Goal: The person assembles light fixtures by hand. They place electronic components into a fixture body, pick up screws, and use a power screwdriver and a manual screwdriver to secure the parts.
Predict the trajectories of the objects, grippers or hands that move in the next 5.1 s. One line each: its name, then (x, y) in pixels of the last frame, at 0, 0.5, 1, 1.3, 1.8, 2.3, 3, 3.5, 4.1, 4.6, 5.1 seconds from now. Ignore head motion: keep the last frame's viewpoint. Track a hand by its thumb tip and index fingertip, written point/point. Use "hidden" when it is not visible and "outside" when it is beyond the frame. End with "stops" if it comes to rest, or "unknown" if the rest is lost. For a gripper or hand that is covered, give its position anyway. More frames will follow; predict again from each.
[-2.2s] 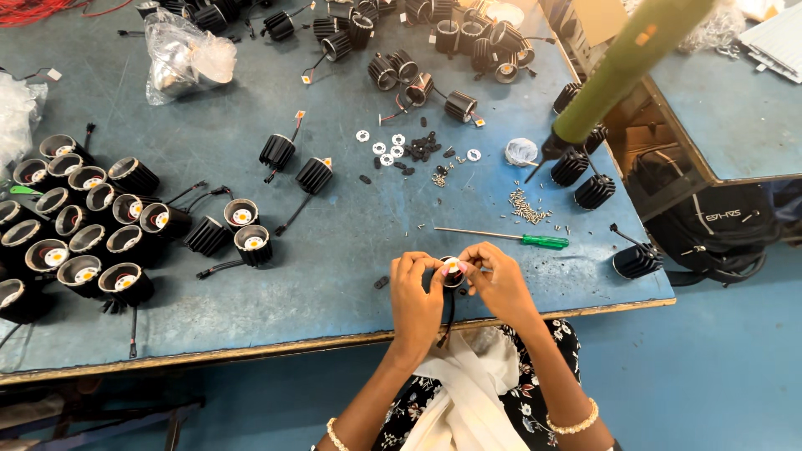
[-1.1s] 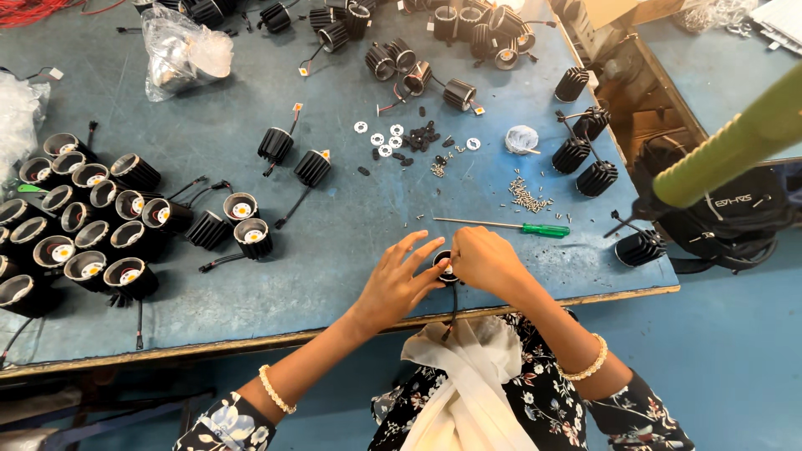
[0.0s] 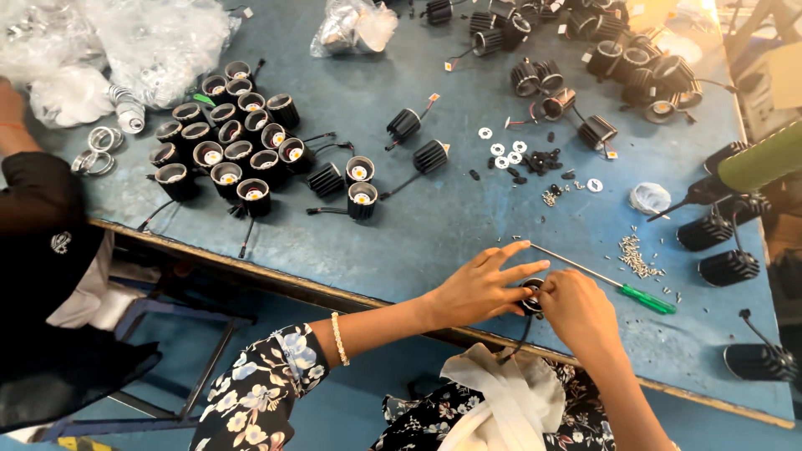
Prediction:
black cylindrical LED light fixture: (534, 297) (534, 293) (533, 300) (536, 304) (559, 373) (552, 366) (555, 367) (536, 301) stops
left hand: (517, 314)/(531, 293) (538, 319)/(534, 296) (534, 318)/(527, 298) (539, 333)/(530, 302) (557, 384)/(542, 355) (557, 391)/(534, 352) (558, 391)/(525, 355) (534, 321)/(528, 300) (528, 322)/(531, 294) (514, 311)/(526, 291) (515, 312)/(526, 296)
right hand: (542, 293)/(546, 298) (544, 331)/(551, 317) (551, 331)/(534, 343) (557, 341)/(537, 345) (555, 386)/(539, 358) (556, 395)/(541, 373) (557, 380)/(547, 361) (527, 330)/(546, 284) (526, 323)/(536, 286) stops

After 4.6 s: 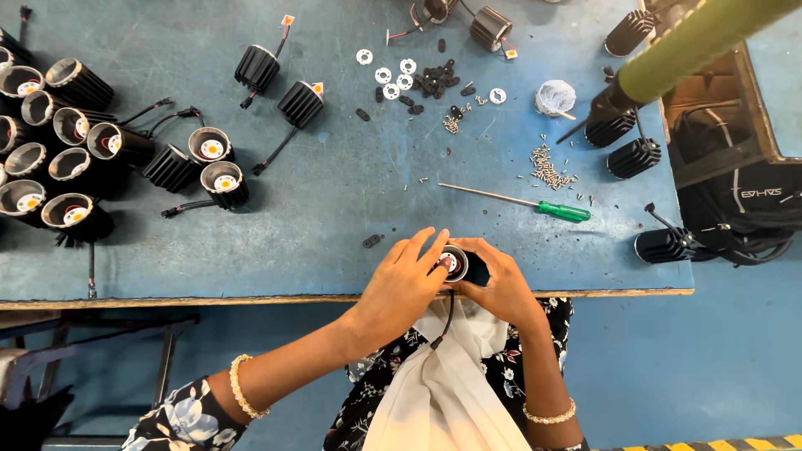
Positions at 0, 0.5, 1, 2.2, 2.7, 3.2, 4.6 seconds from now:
olive green power screwdriver: (695, 40) (695, 40) (695, 40) (695, 40) (695, 40) (695, 40) outside
left hand: (432, 283)/(440, 259) (433, 286)/(441, 265) (428, 290)/(442, 262) (455, 288)/(446, 261) stops
right hand: (450, 285)/(453, 244) (450, 290)/(456, 248) (447, 289)/(455, 251) (494, 160)/(492, 151) (453, 135)/(458, 132) (484, 147)/(486, 147) (568, 153)/(587, 155)

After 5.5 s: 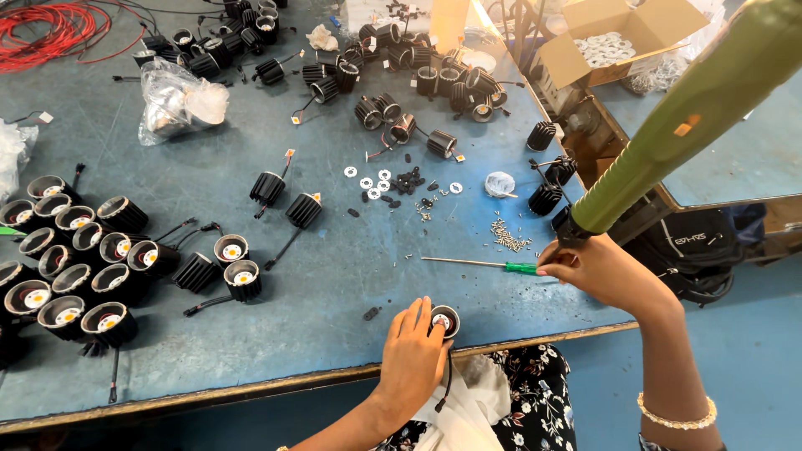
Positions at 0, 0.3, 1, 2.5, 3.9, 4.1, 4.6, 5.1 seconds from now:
black cylindrical LED light fixture: (442, 323) (444, 322) (443, 321) (440, 319) (440, 317) (440, 317) (441, 310) (443, 305)
olive green power screwdriver: (670, 132) (650, 153) (571, 236) (524, 251) (516, 253) (518, 249) (582, 235) (668, 220)
left hand: (447, 344)/(438, 322) (448, 344)/(438, 323) (446, 342)/(437, 320) (449, 339)/(436, 322) (449, 337)/(437, 321) (449, 337)/(437, 320) (449, 329)/(440, 312) (412, 236)/(411, 233)
right hand: (537, 270)/(545, 264) (585, 244)/(595, 160) (563, 262)/(533, 233) (514, 265)/(498, 236) (502, 271)/(490, 238) (505, 267)/(491, 236) (586, 263)/(537, 231) (674, 249)/(606, 223)

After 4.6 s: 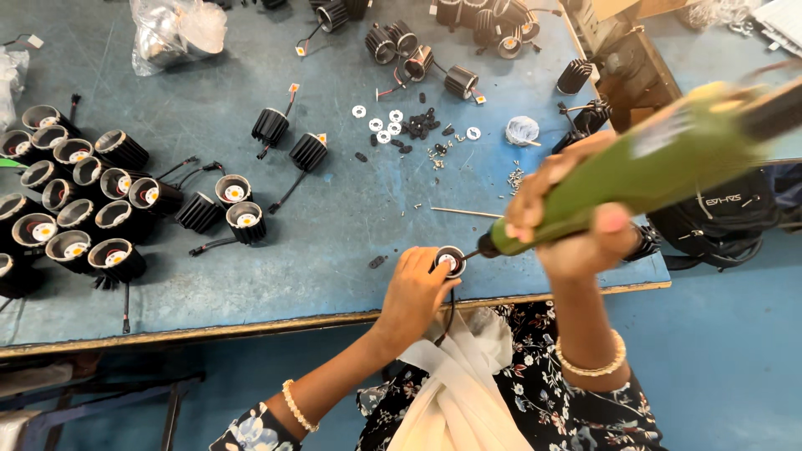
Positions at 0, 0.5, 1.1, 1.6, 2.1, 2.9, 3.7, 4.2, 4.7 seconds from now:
olive green power screwdriver: (620, 175) (719, 161) (687, 184) (762, 198) (746, 194) (725, 183) (624, 193) (600, 193) (585, 186)
left hand: (456, 283)/(448, 265) (423, 186)/(422, 182) (436, 153)/(431, 154) (442, 216)/(446, 226) (446, 227)/(449, 237) (432, 230)/(435, 222) (475, 290)/(450, 229) (463, 283)/(447, 232) (463, 285)/(458, 260)
right hand: (617, 212)/(563, 177) (726, 198)/(644, 170) (687, 210)/(629, 177) (796, 249)/(684, 169) (765, 250)/(656, 172) (728, 234)/(633, 167) (622, 222)/(580, 183) (591, 222)/(560, 185) (570, 214)/(546, 179)

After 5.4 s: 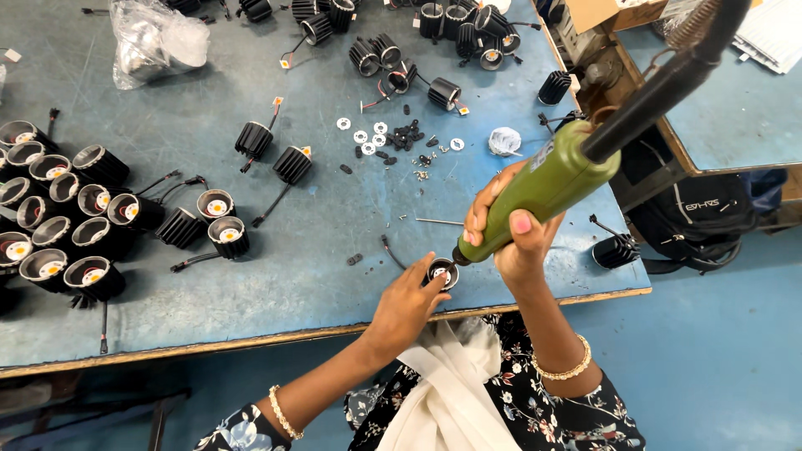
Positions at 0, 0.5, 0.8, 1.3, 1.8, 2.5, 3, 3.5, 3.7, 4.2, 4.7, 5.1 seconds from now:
olive green power screwdriver: (541, 188) (529, 186) (530, 181) (520, 179) (514, 176) (479, 178) (485, 173) (492, 182) (525, 191) (525, 185) (522, 166) (555, 168)
left hand: (446, 298)/(442, 274) (446, 294)/(440, 274) (446, 294)/(439, 273) (445, 295)/(439, 274) (445, 295)/(438, 275) (447, 295)/(441, 276) (445, 296)/(440, 275) (445, 297)/(441, 276) (446, 296)/(442, 276) (445, 296)/(440, 274) (446, 298)/(441, 277) (452, 297)/(423, 256)
right hand: (517, 215)/(503, 187) (501, 215)/(487, 189) (506, 208)/(489, 186) (501, 204)/(483, 184) (497, 207)/(477, 184) (460, 203)/(445, 201) (462, 198)/(450, 197) (468, 206)/(457, 198) (501, 222)/(484, 194) (502, 216)/(483, 188) (505, 197)/(480, 176) (542, 197)/(511, 176)

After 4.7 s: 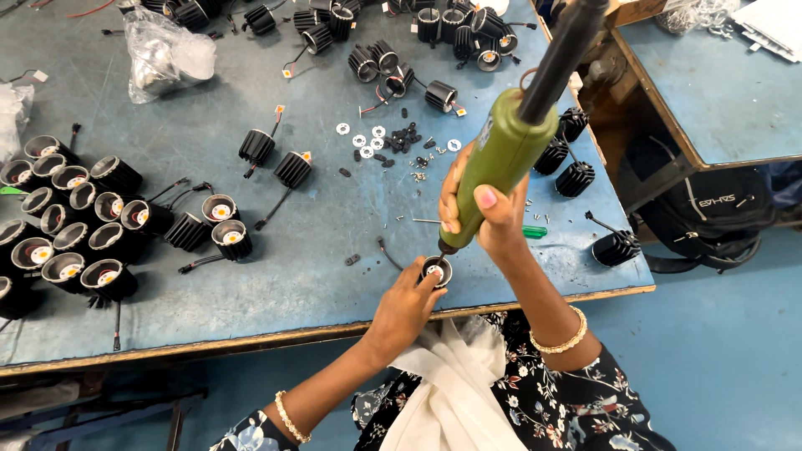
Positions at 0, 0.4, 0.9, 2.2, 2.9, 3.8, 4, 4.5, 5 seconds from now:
olive green power screwdriver: (501, 160) (532, 161) (519, 166) (500, 173) (539, 194) (513, 198) (514, 196) (494, 214) (585, 161)
left hand: (442, 294)/(437, 273) (446, 293)/(417, 253) (449, 295)/(432, 258) stops
right hand: (482, 191)/(463, 172) (517, 191)/(493, 171) (506, 192)/(483, 175) (494, 203)/(464, 187) (531, 230)/(492, 213) (448, 228)/(475, 204) (467, 239)/(471, 206) (449, 253)/(450, 228) (589, 186)/(571, 148)

